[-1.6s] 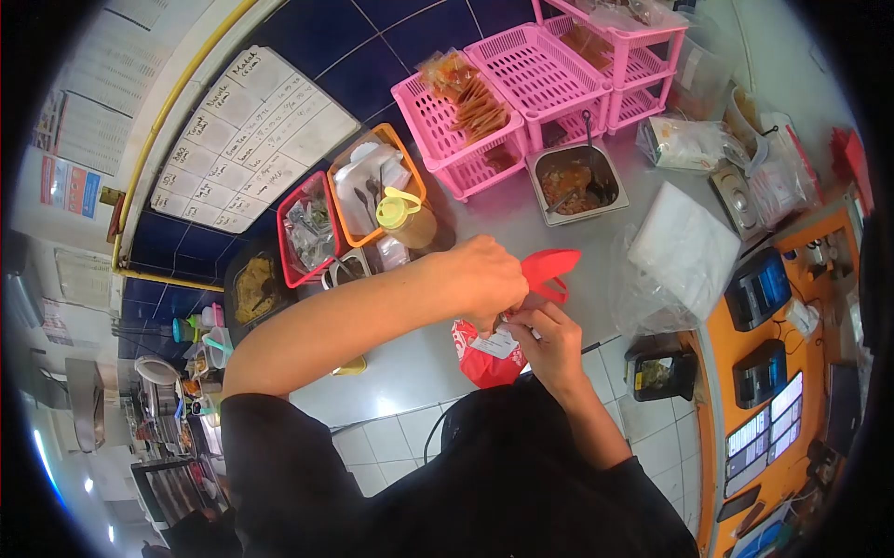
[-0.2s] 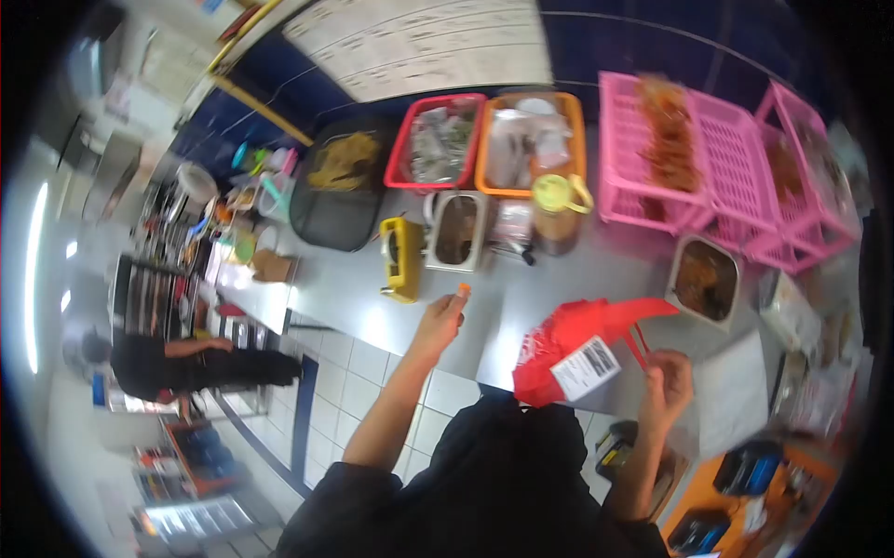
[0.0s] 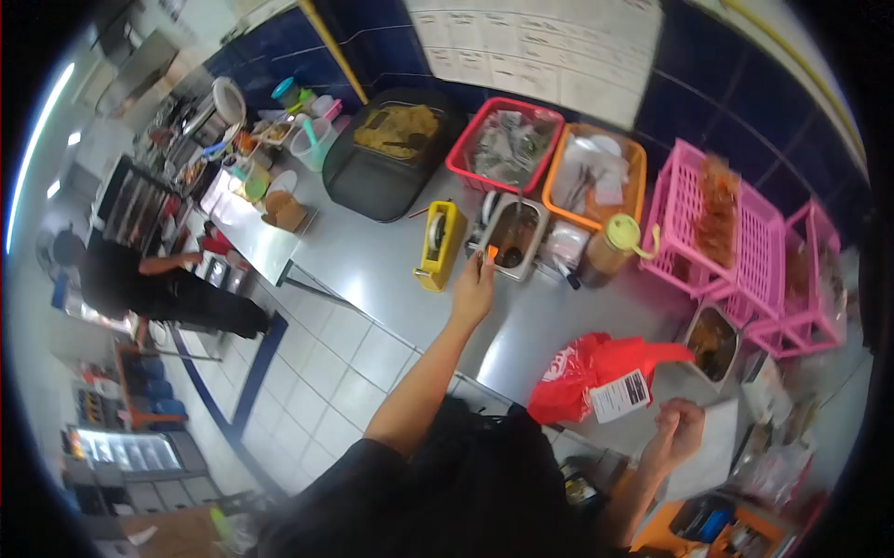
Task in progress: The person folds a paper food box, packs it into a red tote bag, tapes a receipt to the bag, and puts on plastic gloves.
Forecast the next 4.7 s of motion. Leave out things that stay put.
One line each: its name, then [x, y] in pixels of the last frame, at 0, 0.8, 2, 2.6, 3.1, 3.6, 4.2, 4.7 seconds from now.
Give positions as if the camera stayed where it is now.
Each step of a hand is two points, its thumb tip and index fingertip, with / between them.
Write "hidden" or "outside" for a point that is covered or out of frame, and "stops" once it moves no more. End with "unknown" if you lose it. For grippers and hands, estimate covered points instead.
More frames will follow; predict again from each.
left hand: [489, 261]/[486, 262] [289, 351]/[302, 332] [174, 334]/[176, 336] [126, 299]/[134, 296] [137, 279]/[141, 280] [138, 292]/[136, 293] [137, 300]/[138, 304] [133, 302]/[133, 305]
right hand: [669, 412]/[671, 408] [492, 322]/[503, 321] [197, 304]/[199, 303] [175, 271]/[179, 271] [149, 254]/[150, 255] [154, 260]/[157, 260] [105, 241]/[105, 237] [91, 210]/[93, 205]

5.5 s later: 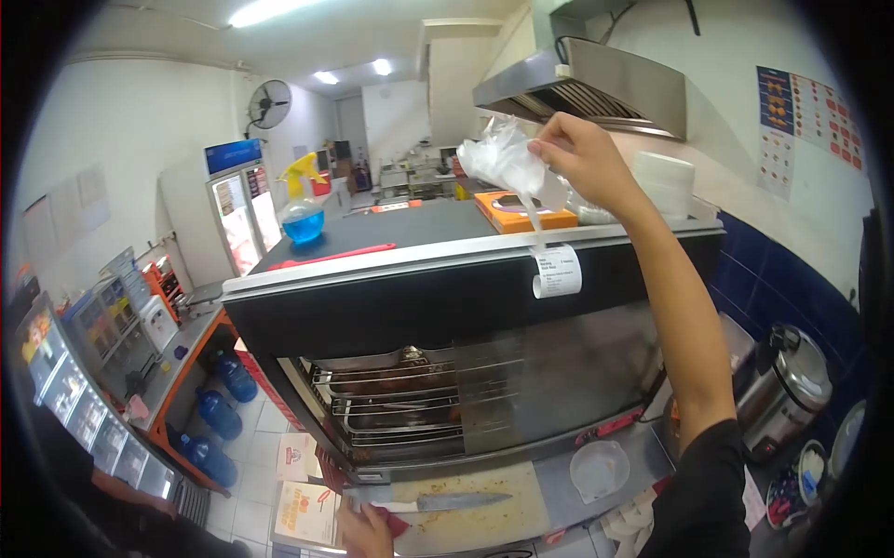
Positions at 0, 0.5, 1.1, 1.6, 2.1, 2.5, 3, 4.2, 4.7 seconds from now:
red cloth: [390, 522] [371, 530] stops
clear plastic glove: [514, 165] [482, 417] [507, 417] [537, 460] [634, 410] [616, 276] [653, 435] [679, 417] [645, 469]
clear plastic glove: [489, 156] [456, 407] [466, 415] [507, 440] [490, 429] [416, 396] [535, 156] hidden hidden
left hand: [366, 503]/[353, 496] [449, 424]/[442, 407] [429, 430]/[430, 419] [495, 462]/[493, 429] [471, 428]/[475, 442] [423, 411]/[409, 401] [554, 183]/[531, 182] [708, 328]/[687, 304] [636, 454]/[632, 444]
right hand: [534, 147]/[543, 148] [495, 414]/[492, 406] [535, 427]/[541, 388] [520, 459]/[508, 442] [668, 382]/[665, 387] [595, 205]/[597, 204] [615, 392]/[608, 378] [685, 420]/[680, 411] [640, 454]/[637, 448]

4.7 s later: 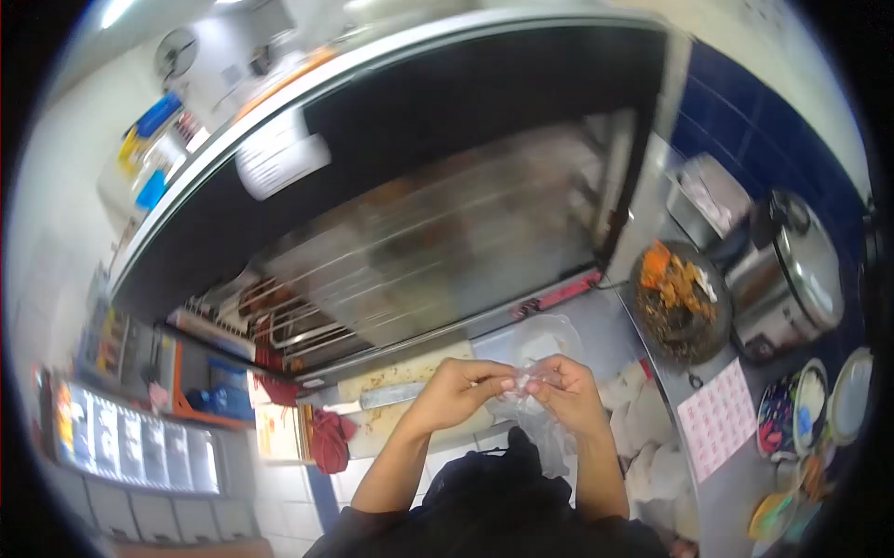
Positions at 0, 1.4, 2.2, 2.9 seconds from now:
clear plastic glove: [534, 407] [452, 421] [489, 385] [468, 354]
left hand: [512, 387]/[515, 367] [452, 465]/[449, 460] [494, 418]/[494, 413] [460, 443]/[459, 436]
right hand: [527, 382]/[529, 370] [468, 402]/[456, 387] [485, 412]/[487, 378] [477, 315]/[469, 261]

